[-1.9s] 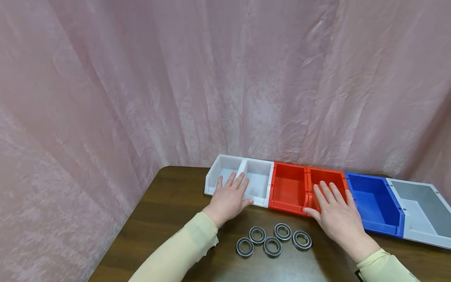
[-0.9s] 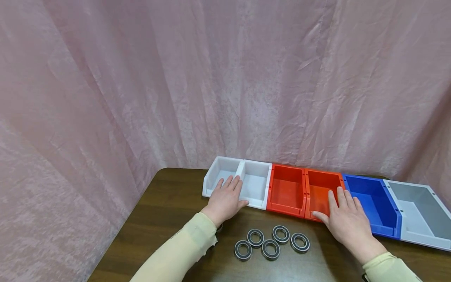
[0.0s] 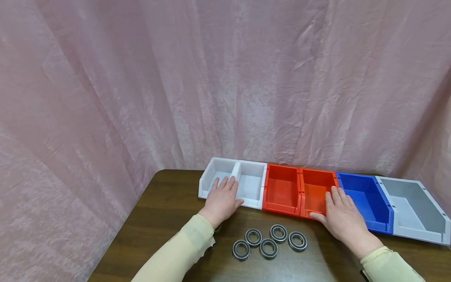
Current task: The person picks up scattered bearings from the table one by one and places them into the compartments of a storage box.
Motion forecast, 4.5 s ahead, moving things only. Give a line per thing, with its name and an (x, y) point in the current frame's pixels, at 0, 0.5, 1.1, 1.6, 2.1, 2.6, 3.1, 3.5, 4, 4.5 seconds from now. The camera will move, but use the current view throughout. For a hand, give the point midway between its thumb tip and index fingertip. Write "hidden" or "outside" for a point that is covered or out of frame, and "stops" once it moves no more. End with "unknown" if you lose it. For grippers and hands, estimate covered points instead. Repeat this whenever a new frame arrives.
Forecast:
row of joined colored storage bins: (300, 192) (294, 192) (286, 191) (278, 192) (272, 191) (266, 192) (262, 192) (258, 191) stops
left hand: (237, 191) (231, 192) (224, 193) (217, 194) (212, 194) (206, 196) (202, 196) stops
right hand: (316, 203) (309, 202) (300, 201) (293, 202) (286, 200) unknown

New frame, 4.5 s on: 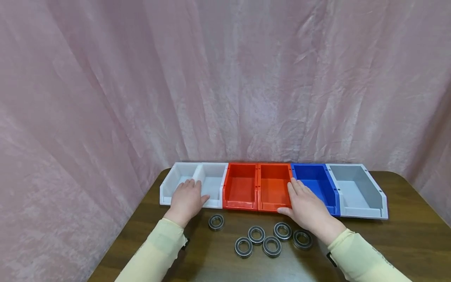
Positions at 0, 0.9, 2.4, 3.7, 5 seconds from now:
left hand: (202, 192) (233, 190) (225, 191) stops

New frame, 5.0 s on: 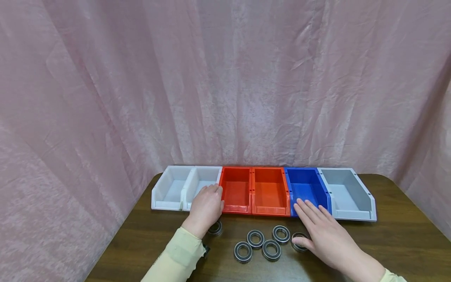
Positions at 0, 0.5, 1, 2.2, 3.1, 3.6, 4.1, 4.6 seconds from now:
steel ball bearing: (300, 241) (300, 241) (300, 241) (300, 241) (301, 241) (302, 241) (307, 241) (313, 231)
right hand: (289, 221) (292, 234) (291, 243) (294, 242) (294, 242) (296, 242) (299, 241) (307, 231)

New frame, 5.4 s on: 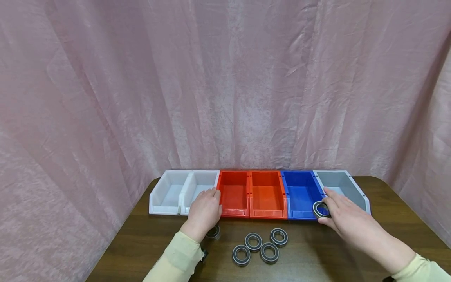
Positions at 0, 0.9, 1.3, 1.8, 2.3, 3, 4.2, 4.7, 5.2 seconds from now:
steel ball bearing: (322, 210) (336, 196) (340, 194) (342, 191) (341, 192) (338, 193) (335, 196) stops
right hand: (317, 211) (332, 199) (338, 197) (339, 194) (339, 193) (337, 192) (334, 195) stops

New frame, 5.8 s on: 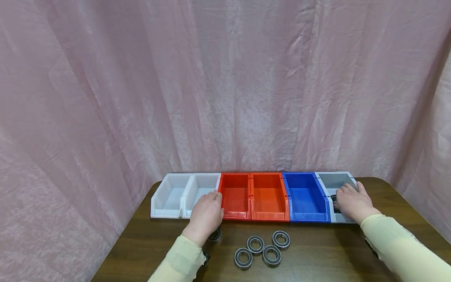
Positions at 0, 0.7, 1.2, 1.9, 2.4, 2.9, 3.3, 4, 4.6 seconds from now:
right hand: (335, 201) (336, 202) (336, 203) (333, 196) (332, 193) (332, 192) (332, 193) (330, 194) (316, 201)

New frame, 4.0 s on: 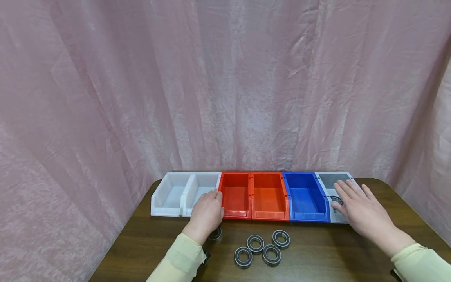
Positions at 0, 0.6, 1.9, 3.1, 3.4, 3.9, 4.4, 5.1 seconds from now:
right hand: (330, 195) (316, 201) (288, 220) (278, 241) (276, 243) (277, 247) (282, 248) (280, 242)

